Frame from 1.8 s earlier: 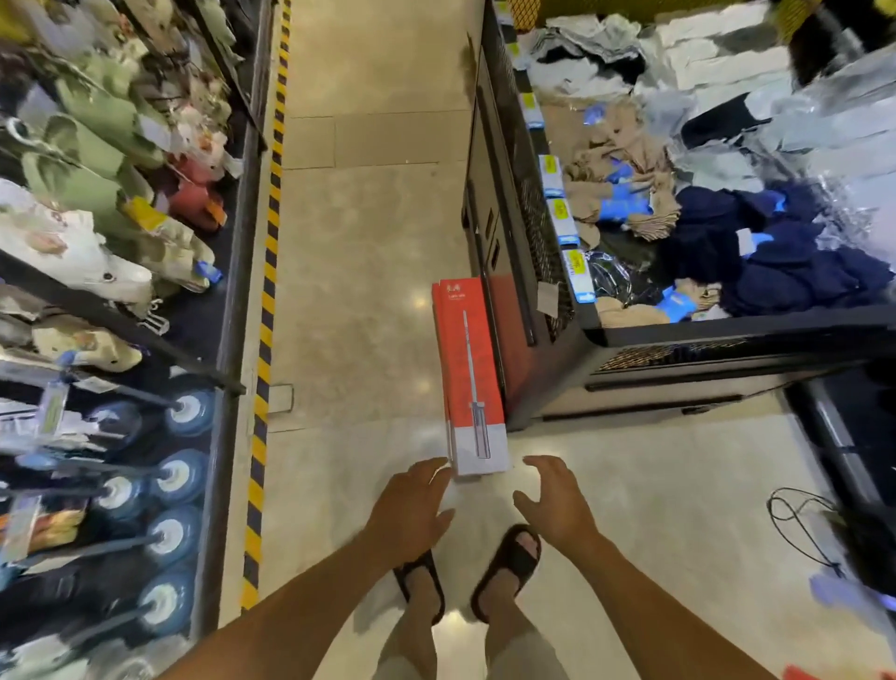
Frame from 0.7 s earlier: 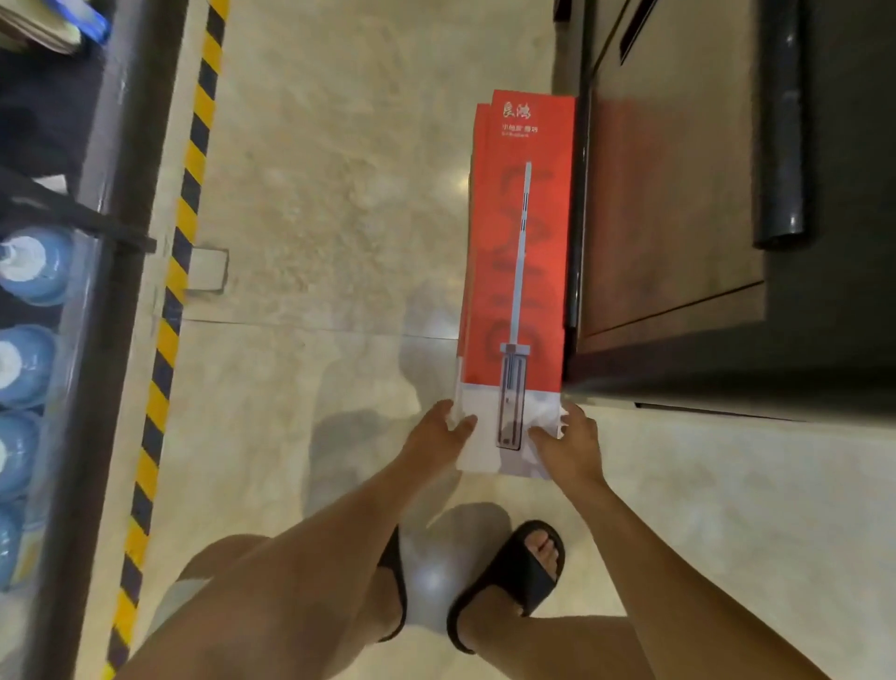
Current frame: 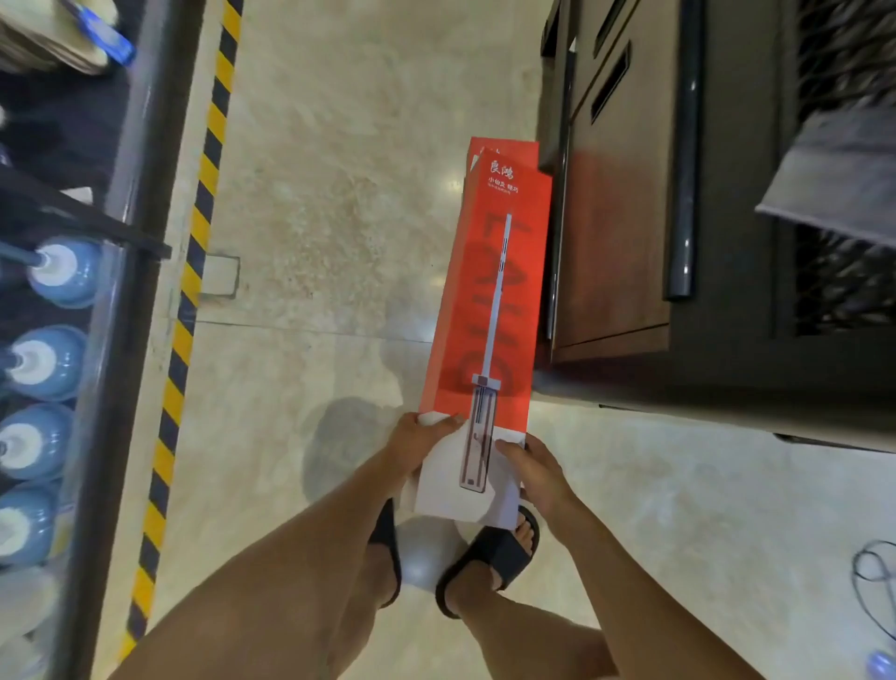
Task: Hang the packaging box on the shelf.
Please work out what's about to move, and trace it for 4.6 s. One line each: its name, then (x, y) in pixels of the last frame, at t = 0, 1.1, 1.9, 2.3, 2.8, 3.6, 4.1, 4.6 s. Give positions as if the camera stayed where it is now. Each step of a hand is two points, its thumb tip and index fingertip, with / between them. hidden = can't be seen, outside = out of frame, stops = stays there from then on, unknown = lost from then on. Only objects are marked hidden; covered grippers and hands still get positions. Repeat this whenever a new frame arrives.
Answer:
red and white mop box: (487, 341) outside hidden hidden hidden hidden hidden hidden
left hand: (462, 416)/(454, 424) outside/(82, 456) unknown
right hand: (492, 438)/(494, 434) outside/(385, 60) unknown

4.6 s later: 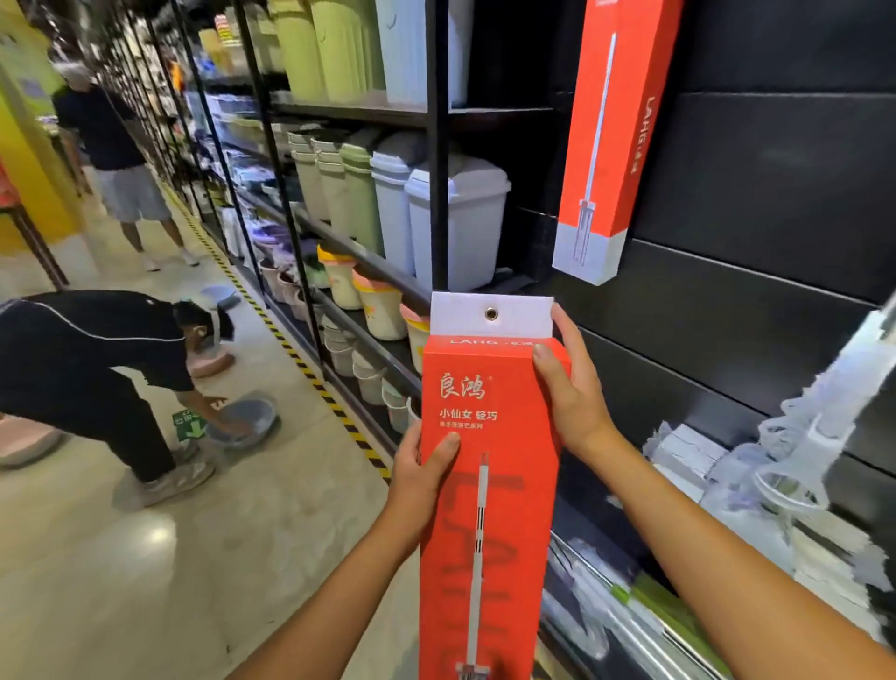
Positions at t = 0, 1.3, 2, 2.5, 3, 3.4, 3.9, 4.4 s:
red and white mop box: (484, 519) (533, 114) (537, 70) (574, 77) (581, 90) (586, 91) (583, 103) (579, 119)
left hand: (463, 431)/(453, 416) (517, 4)/(539, 23) outside outside/(578, 18) outside/(579, 22) outside/(585, 25) (576, 12)/(586, 22) (587, 220)/(587, 176)
right hand: (539, 338)/(551, 297) outside outside outside outside outside outside (635, 235)/(672, 227)

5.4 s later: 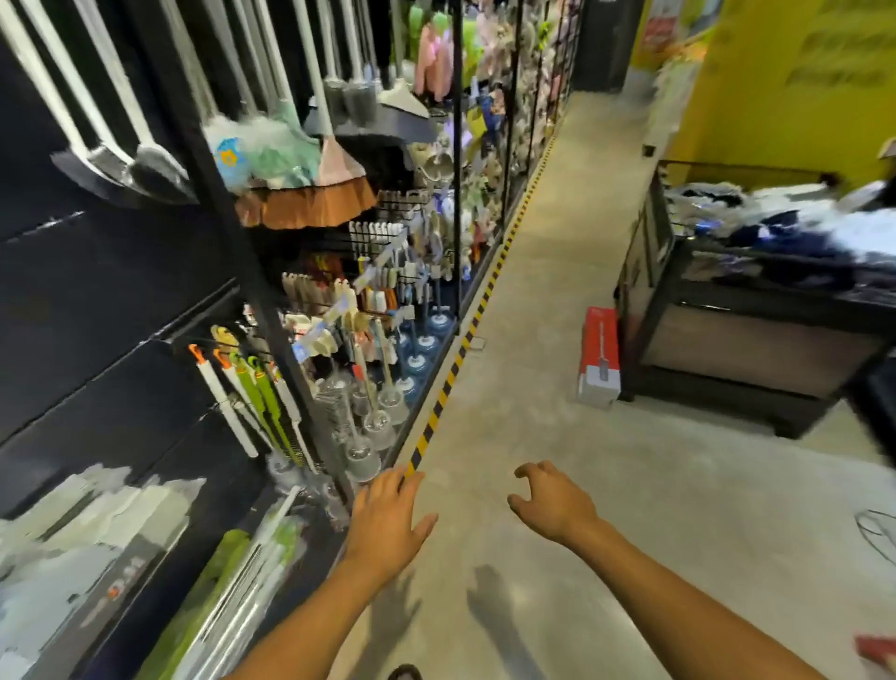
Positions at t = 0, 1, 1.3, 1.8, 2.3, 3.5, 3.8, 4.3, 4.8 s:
red and white mop box: (601, 352) (601, 352) (601, 352) (601, 352) (601, 352) (598, 362) (596, 370) (595, 376) (594, 359)
left hand: (445, 513)/(429, 474) (631, 326)/(625, 309) (641, 296)/(635, 281) (614, 285)/(607, 277) (599, 311)/(593, 307) (589, 386)/(591, 385) (587, 370)/(590, 379) (590, 362)/(582, 381) (589, 336)/(581, 344)
right hand: (514, 494)/(525, 471) (680, 325)/(688, 321) (683, 291)/(688, 287) (645, 287)/(649, 289) (623, 313)/(626, 318) (598, 386)/(609, 393) (600, 380)/(607, 390) (609, 357)/(603, 364) (610, 335)/(605, 345)

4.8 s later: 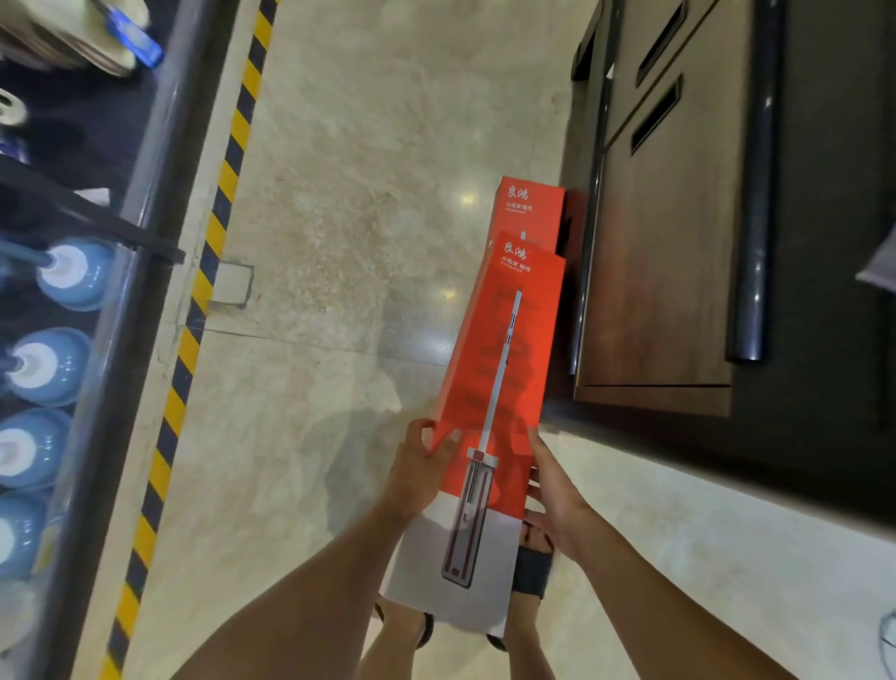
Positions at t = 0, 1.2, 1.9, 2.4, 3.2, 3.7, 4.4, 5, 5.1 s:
red and white mop box: (484, 428) (261, 318) hidden hidden hidden hidden hidden hidden hidden

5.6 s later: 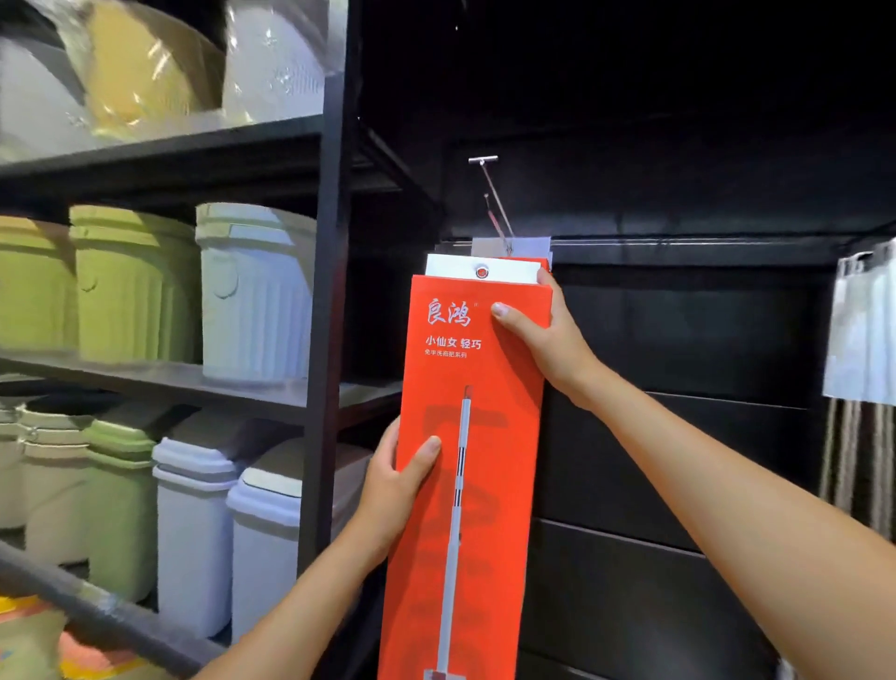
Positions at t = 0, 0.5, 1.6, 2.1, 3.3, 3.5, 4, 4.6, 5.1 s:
red and white mop box: (463, 491) (476, 392) (479, 378) (482, 373) (497, 385) (498, 389) (503, 391) (494, 406) (498, 416)
left hand: (439, 436)/(431, 416) (448, 346)/(442, 334) (446, 349)/(445, 335) (445, 345)/(444, 331) (460, 355)/(460, 348) (463, 354)/(461, 349) (468, 355)/(467, 348) (449, 380)/(448, 375) (432, 497)/(430, 478)
right hand: (491, 301)/(525, 266) (494, 208)/(517, 183) (482, 220)/(499, 196) (482, 216)/(500, 196) (492, 244)/(506, 234) (493, 249)/(509, 237) (496, 253)/(513, 238) (497, 283)/(530, 261) (499, 455)/(518, 435)

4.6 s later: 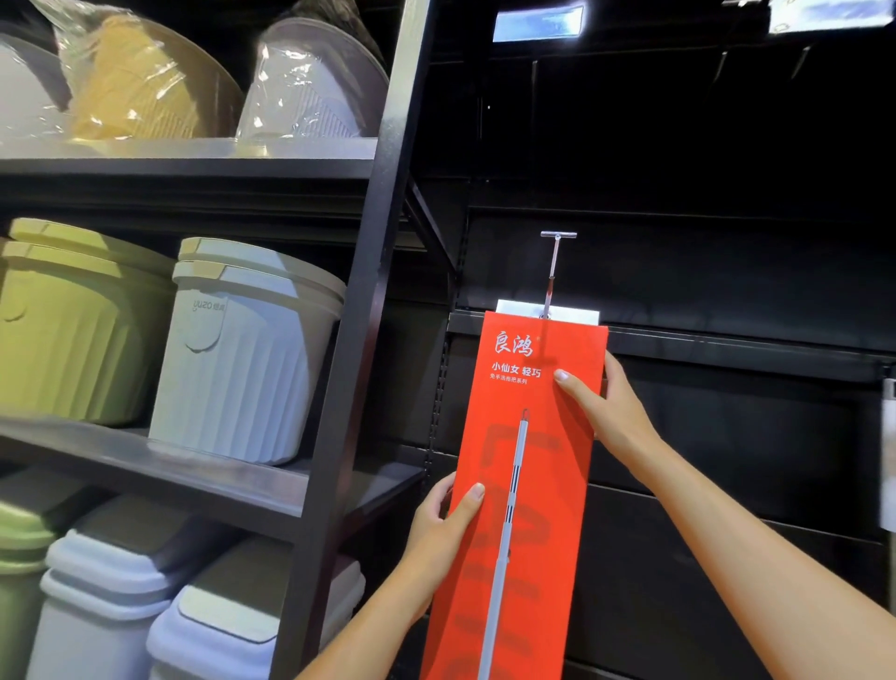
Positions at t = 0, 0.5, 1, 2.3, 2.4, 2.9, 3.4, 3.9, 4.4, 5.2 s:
red and white mop box: (515, 512) (515, 522) (516, 535) hidden hidden hidden hidden hidden hidden hidden
left hand: (484, 487)/(476, 477) (445, 648)/(441, 617) outside unknown
right hand: (556, 374)/(584, 348) (541, 595)/(559, 562) outside unknown

